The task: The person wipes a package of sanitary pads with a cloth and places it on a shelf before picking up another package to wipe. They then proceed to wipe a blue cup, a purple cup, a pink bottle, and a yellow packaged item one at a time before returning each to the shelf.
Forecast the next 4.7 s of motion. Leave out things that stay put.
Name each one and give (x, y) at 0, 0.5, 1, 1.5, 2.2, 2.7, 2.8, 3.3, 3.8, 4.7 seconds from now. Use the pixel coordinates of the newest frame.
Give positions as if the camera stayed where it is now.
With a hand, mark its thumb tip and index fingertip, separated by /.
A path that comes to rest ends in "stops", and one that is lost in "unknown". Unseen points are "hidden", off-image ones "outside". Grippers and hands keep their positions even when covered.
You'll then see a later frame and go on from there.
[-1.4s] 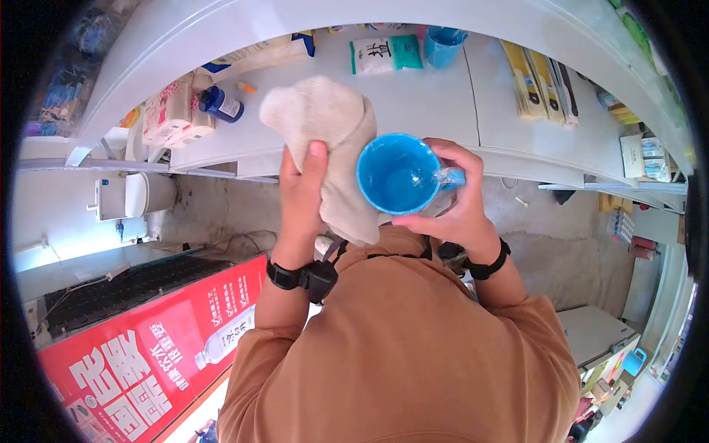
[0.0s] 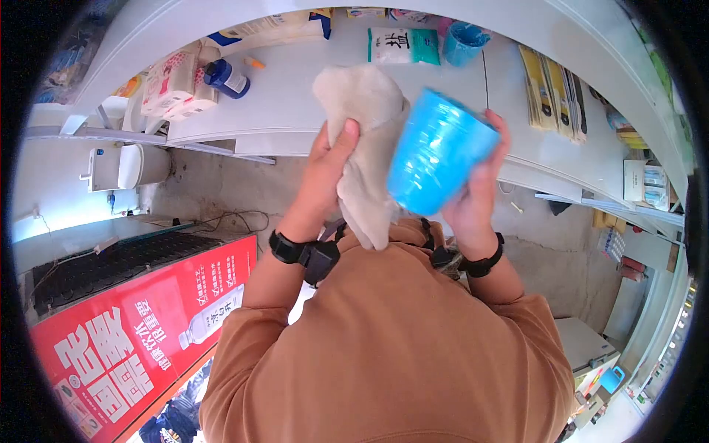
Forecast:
beige cloth: (366, 133) (358, 143) (351, 121) (350, 124) (354, 153) (325, 159) (314, 161) (305, 185) (326, 208) (482, 246)
blue plastic cup: (439, 153) (415, 118) (399, 140) (402, 180) (422, 191) (389, 204) (373, 218) (337, 242) (366, 273) (531, 253)
left hand: (351, 121)/(361, 109) (338, 109)/(359, 105) (341, 113)/(365, 109) (350, 138)/(349, 117) (336, 142)/(344, 129) (306, 149)/(319, 135) (299, 152)/(311, 139) (296, 185)/(307, 164) (311, 196)/(334, 174) (483, 229)/(483, 215)
right hand: (473, 176)/(494, 115) (410, 158)/(477, 119) (398, 198)/(456, 132) (387, 221)/(422, 138) (434, 218)/(438, 136) (383, 239)/(411, 150) (375, 249)/(399, 157) (325, 259)/(379, 208) (371, 292)/(410, 225) (549, 262)/(534, 212)

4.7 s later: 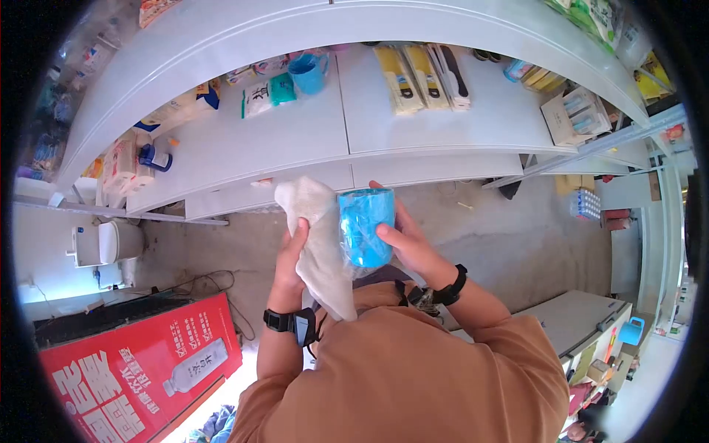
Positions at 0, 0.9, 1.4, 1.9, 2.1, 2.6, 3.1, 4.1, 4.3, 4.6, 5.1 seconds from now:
beige cloth: (319, 235) (265, 281) (297, 260) (302, 244) (313, 244) (312, 220) (304, 231) (264, 254) (276, 254) (276, 253) (302, 248)
blue plastic cup: (367, 226) (370, 75) (343, 69) stops
purple plastic cup: hidden hidden hidden hidden hidden (400, 61) (340, 223) (320, 260) (318, 247) (325, 241) (343, 247)
left hand: (302, 217)/(318, 208) (239, 276)/(253, 261) (269, 261)/(279, 247) (269, 256)/(277, 234) (278, 253)/(288, 235) (278, 218)/(290, 203) (291, 226)/(293, 209) (260, 263)/(255, 237) (270, 262)/(268, 237) (266, 262)/(260, 241) (291, 252)/(290, 232)
right hand: (381, 226)/(372, 188) (363, 86)/(383, 62) (356, 78)/(352, 48) (361, 34)/(358, 15) (360, 36)/(356, 20) (417, 70)/(415, 64) (355, 218)/(338, 188) (340, 277)/(314, 233) (337, 268)/(312, 214) (334, 265)/(317, 214) (356, 260)/(341, 199)

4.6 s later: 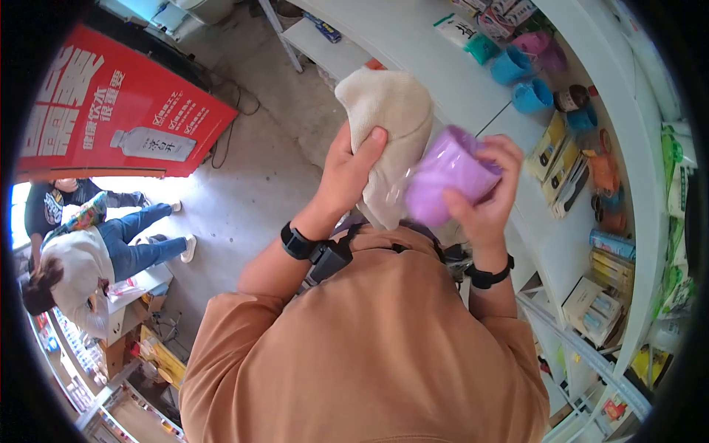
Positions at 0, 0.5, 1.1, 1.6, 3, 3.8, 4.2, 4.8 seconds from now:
beige cloth: (392, 133) (407, 155) (408, 151) (427, 114) (438, 127) (486, 140) (470, 152) (468, 180)
purple plastic cup: (451, 177) (462, 198) (488, 168) (475, 176) (526, 171) (505, 187) (548, 185) (540, 177)
left hand: (381, 128)/(387, 108) (400, 147)/(409, 133) (409, 150)/(410, 128) (425, 120)/(429, 112) (437, 122)/(443, 111) (472, 156)/(481, 132) (463, 161)/(470, 144) (448, 179)/(475, 159)
right hand: (432, 199)/(472, 155) (456, 219)/(497, 169) (453, 179)/(497, 146) (429, 218)/(500, 150) (483, 195)/(503, 175) (473, 212)/(493, 192) (512, 195)/(535, 184) (497, 204)/(520, 174)

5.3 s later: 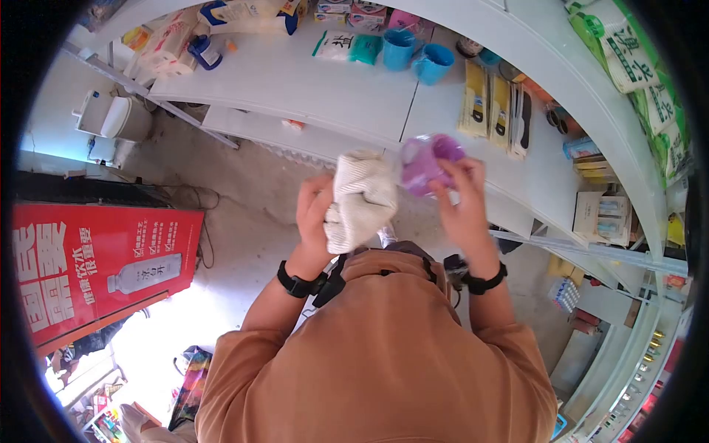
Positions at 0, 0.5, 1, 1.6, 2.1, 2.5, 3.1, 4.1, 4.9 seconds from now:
beige cloth: (361, 199) (327, 185) (336, 193) (357, 174) (351, 181) (356, 169) (341, 179) (299, 197) (261, 250)
blue plastic cup: (433, 64) (433, 64) (433, 64) (433, 64) (433, 64) (439, 53) (442, 47) stops
purple plastic cup: (430, 165) (484, 66) (443, 34) (437, 29) (437, 29) (437, 29) (437, 29) hidden hidden
left hand: (361, 210)/(346, 181) (331, 202)/(317, 183) (344, 204)/(330, 196) (363, 185)/(344, 172) (358, 193)/(340, 180) (361, 183)/(344, 167) (345, 192)/(328, 178) (300, 203)/(291, 189) (257, 254)/(249, 246)
right hand: (437, 183)/(441, 160) (489, 66)/(499, 58) (446, 34)/(448, 24) (452, 38)/(455, 33) (453, 31)/(454, 23) (448, 62)/(449, 50) (405, 57)/(398, 40) (405, 70)/(408, 47) (401, 15)/outside

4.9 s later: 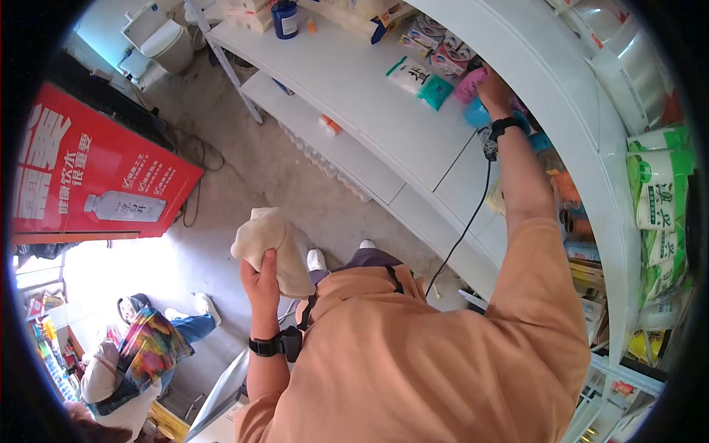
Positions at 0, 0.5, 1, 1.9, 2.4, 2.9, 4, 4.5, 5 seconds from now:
beige cloth: (273, 246) (284, 227) (382, 223) (384, 237) (374, 221) (377, 220) (378, 206) (378, 224) (361, 214)
pink bottle: (471, 84) (480, 91) (429, 238) (444, 268) (430, 248) (414, 258) (439, 243) (460, 213) (442, 237)
left hand: (267, 249)/(260, 236) (277, 222)/(275, 208) (383, 233)/(382, 210) (384, 249)/(392, 228) (376, 230)/(387, 221) (376, 222)/(391, 222) (383, 205)/(397, 203) (382, 216)/(387, 210) (361, 183)/(374, 182)
right hand: (482, 76)/(488, 59) (488, 100)/(499, 84) (451, 209)/(452, 171) (481, 229)/(494, 187) (475, 207)/(488, 167) (435, 229)/(484, 185) (458, 222)/(490, 170) (465, 191)/(492, 161) (403, 231)/(441, 186)

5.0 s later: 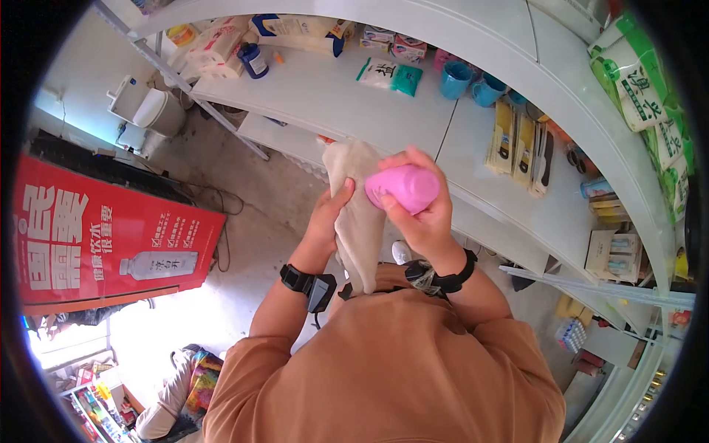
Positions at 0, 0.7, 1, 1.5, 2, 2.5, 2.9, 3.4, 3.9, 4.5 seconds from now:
beige cloth: (359, 205) (382, 174) (371, 175) (394, 189) (372, 194) (357, 199) (322, 198) (309, 189) (308, 199) (396, 198)
pink bottle: (401, 188) (408, 222) (399, 197) (428, 183) (393, 171) (393, 166) (420, 58) (424, 57) (423, 58) (442, 64)
left hand: (349, 177)/(364, 175) (369, 192)/(369, 166) (374, 180)/(370, 162) (394, 203)/(393, 185) (377, 204)/(372, 181) (353, 216)/(352, 199) (317, 189)/(320, 184) (295, 178)/(305, 174) (293, 187)/(303, 184) (389, 204)/(394, 187)
right hand: (385, 202)/(402, 152) (387, 216)/(395, 168) (384, 209)/(405, 159) (444, 173)/(475, 144) (394, 181)/(425, 149) (412, 149)/(433, 126) (437, 50)/(447, 40) (438, 40)/(444, 27) (441, 43)/(446, 30) (399, 231)/(419, 191)

